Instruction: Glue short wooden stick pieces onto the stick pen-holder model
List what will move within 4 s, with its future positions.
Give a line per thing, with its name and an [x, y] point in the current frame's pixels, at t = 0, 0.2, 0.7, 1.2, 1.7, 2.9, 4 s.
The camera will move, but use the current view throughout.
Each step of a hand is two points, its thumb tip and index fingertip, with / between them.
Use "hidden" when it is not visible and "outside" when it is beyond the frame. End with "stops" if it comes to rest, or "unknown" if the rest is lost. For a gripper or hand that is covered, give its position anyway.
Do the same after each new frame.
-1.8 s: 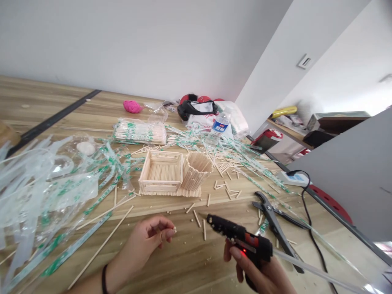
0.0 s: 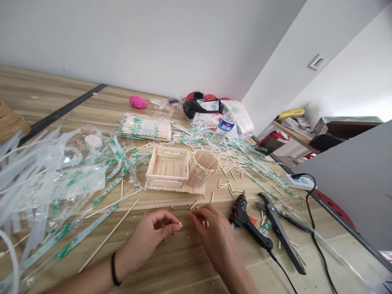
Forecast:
tiny wooden stick piece: [180, 225] [180, 223] [180, 224] [180, 223] [180, 224] [179, 223] [183, 232]
tiny wooden stick piece: [190, 212] [185, 222] [183, 224] [182, 224] [182, 224] [181, 223] [185, 232]
left hand: [181, 224]/[179, 227] [182, 224]/[179, 227] [182, 223]/[179, 227] [182, 224]/[179, 228] [182, 224]/[179, 228] [181, 224]/[179, 229] [184, 232]/[181, 235]
right hand: [193, 213]/[190, 218] [188, 220]/[188, 228] [186, 223]/[187, 232] [185, 223]/[188, 234] [186, 223]/[184, 232] [186, 224]/[182, 229] [190, 234]/[180, 230]

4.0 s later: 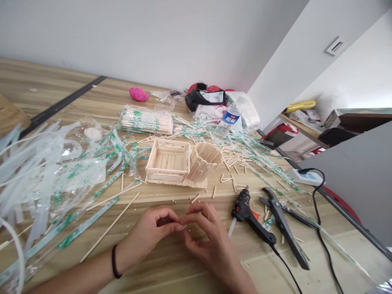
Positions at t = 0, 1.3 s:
left hand: [184, 226]/[182, 229] [182, 217]/[181, 220]
right hand: [190, 228]/[181, 224] [189, 222]/[183, 213]

